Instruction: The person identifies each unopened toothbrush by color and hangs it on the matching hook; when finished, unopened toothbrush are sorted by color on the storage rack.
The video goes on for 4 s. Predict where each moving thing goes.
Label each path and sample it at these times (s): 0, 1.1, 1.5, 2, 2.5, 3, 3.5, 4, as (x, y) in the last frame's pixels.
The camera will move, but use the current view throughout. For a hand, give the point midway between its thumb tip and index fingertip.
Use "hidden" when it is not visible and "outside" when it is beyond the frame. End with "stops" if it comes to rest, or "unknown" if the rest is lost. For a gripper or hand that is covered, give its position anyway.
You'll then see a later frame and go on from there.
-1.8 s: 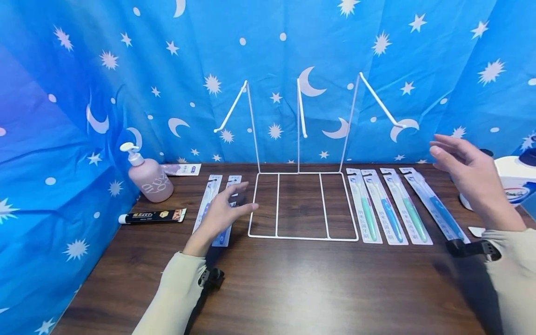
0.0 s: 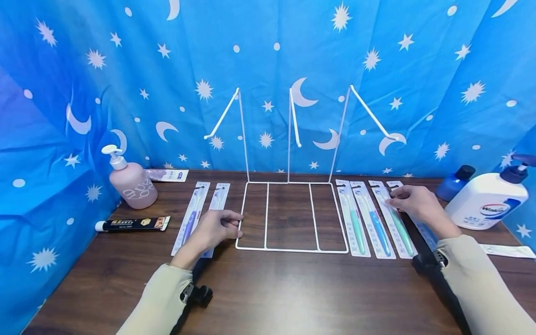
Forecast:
packaged green toothbrush: (393, 221) (393, 221) (393, 216) (392, 216) (399, 205) (407, 175) (416, 189) (403, 193)
right hand: (393, 198) (394, 188) (389, 188) (389, 192) (397, 178) (424, 148) (437, 155) (419, 162)

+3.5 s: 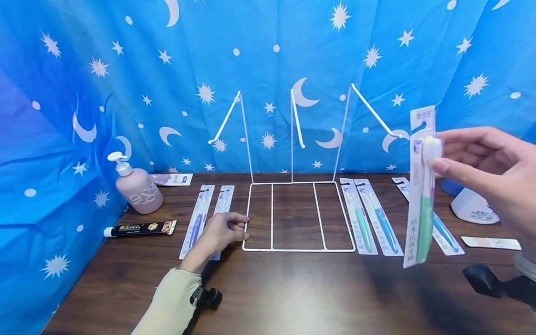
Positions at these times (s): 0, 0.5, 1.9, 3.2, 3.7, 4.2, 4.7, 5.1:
packaged green toothbrush: (420, 186) (407, 191) (361, 145) (352, 134) stops
right hand: (440, 152) (422, 159) (375, 127) (390, 135) (375, 158) (357, 181) (354, 189) (356, 189)

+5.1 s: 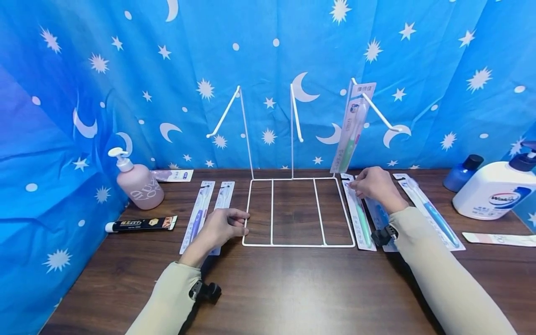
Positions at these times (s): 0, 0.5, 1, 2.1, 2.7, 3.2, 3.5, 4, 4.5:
packaged green toothbrush: (358, 211) (367, 199) (371, 178) (410, 184) (391, 186) (367, 154) (361, 145) (363, 142) (360, 138)
right hand: (357, 185) (368, 168) (382, 149) (430, 144) (403, 154) (381, 130) (375, 122) (374, 121) (399, 123)

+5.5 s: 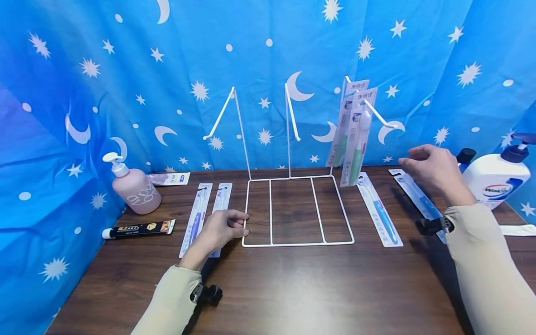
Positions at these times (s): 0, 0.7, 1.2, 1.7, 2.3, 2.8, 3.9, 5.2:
packaged blue toothbrush: (423, 205) (423, 205) (421, 204) (420, 191) (412, 166) (413, 152) (315, 191) (289, 142)
right hand: (409, 156) (411, 179) (412, 181) (418, 162) (419, 134) (427, 122) (326, 162) (300, 127)

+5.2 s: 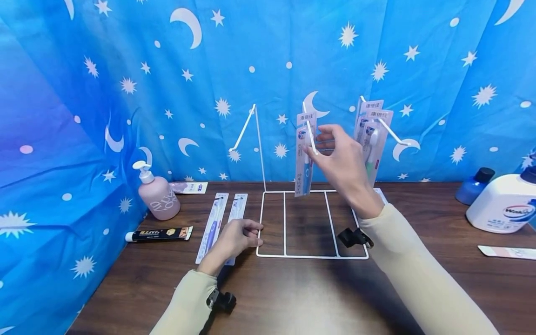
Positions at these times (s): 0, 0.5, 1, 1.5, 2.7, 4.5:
packaged blue toothbrush: (382, 197) (382, 197) (382, 197) (382, 197) (391, 220) hidden
right hand: (316, 141) (346, 176) (396, 202) (388, 193) (386, 192) unknown

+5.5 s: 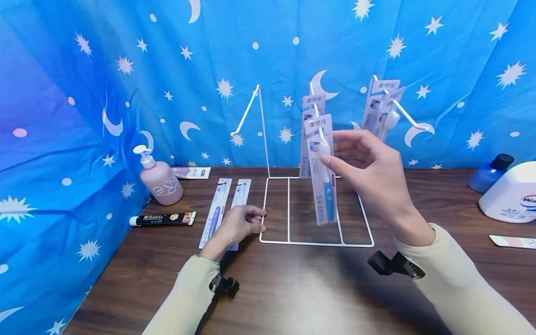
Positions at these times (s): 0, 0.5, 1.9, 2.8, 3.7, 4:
packaged blue toothbrush: (322, 169) (316, 151) (313, 137) stops
right hand: (330, 149) (324, 131) (328, 128) (367, 177) (369, 214) (367, 218)

